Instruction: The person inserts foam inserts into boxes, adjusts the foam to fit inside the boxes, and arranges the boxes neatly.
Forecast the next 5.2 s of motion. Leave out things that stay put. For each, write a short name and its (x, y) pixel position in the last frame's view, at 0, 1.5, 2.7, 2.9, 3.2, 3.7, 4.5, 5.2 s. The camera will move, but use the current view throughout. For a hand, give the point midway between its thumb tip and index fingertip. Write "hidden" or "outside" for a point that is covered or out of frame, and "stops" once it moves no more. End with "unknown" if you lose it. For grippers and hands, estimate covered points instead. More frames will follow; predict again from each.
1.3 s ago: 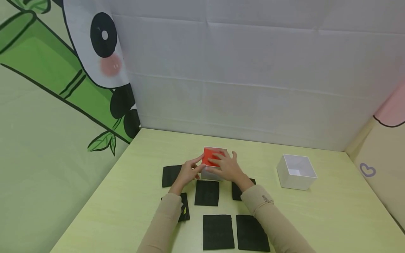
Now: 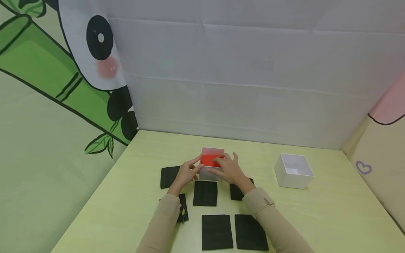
left hand: (198, 159) (203, 169) (213, 181) (214, 181) (215, 182) (215, 183) (216, 185) (226, 184)
right hand: (205, 166) (219, 166) (248, 166) (254, 166) (266, 167) (284, 168) (301, 168) (306, 170)

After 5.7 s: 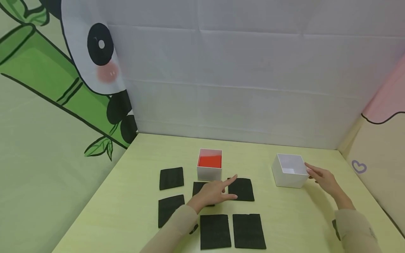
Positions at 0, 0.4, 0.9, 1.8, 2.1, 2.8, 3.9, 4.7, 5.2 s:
black foam square: (241, 189) (241, 189) (241, 189) (241, 189) (241, 189) (241, 189) (247, 186) (251, 182) (256, 175)
left hand: (231, 186) (234, 187) (236, 187) (235, 188) (234, 188) (233, 188) (236, 189) (238, 181) (242, 170)

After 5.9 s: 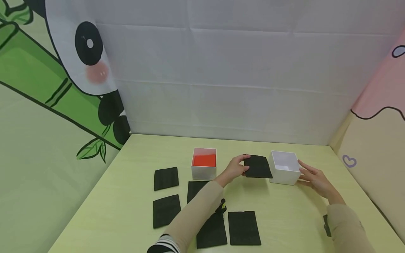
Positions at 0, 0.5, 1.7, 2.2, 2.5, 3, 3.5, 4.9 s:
white open box: (284, 168) (284, 168) (284, 172) (284, 172) (283, 172) (281, 173) (278, 173) (276, 173)
black foam square: (258, 167) (267, 159) (282, 158) (281, 160) (281, 160) (281, 162) (278, 163) (277, 164)
left hand: (244, 161) (253, 154) (268, 153) (268, 154) (268, 155) (268, 157) (264, 159) (268, 164)
right hand: (292, 164) (292, 164) (292, 165) (291, 165) (290, 165) (288, 167) (285, 167) (283, 167)

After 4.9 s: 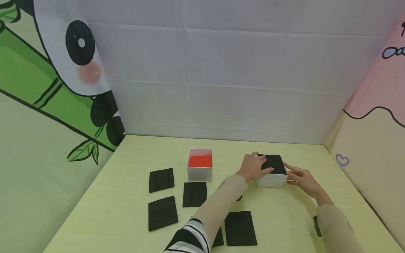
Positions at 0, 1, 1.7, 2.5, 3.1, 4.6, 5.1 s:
left hand: (263, 164) (263, 175) (270, 176) (261, 173) (262, 173) (250, 202) (242, 216)

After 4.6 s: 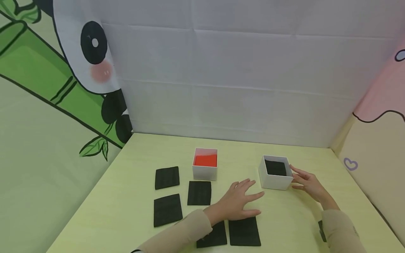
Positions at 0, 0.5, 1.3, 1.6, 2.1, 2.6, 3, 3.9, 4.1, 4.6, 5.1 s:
black foam square: (244, 231) (244, 231) (244, 231) (244, 231) (245, 229) (248, 227) (248, 216) (253, 185) (256, 179) (260, 177) (263, 172)
left hand: (256, 202) (248, 216) (237, 231) (236, 233) (237, 235) (238, 226) (240, 213) (239, 178) (241, 173) (246, 170) (248, 165)

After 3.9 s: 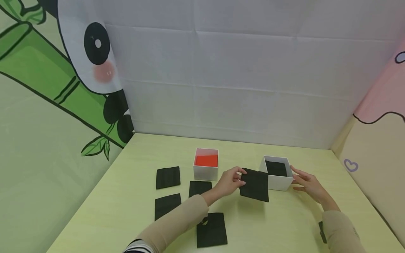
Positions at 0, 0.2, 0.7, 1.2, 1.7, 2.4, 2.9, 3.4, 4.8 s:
black foam square: (254, 185) (256, 179) (261, 177) (264, 172) (269, 167) (274, 165) (277, 165) (279, 165) (281, 167)
left hand: (240, 178) (242, 174) (247, 170) (249, 165) (254, 160) (259, 159) (262, 159) (264, 161) (277, 174)

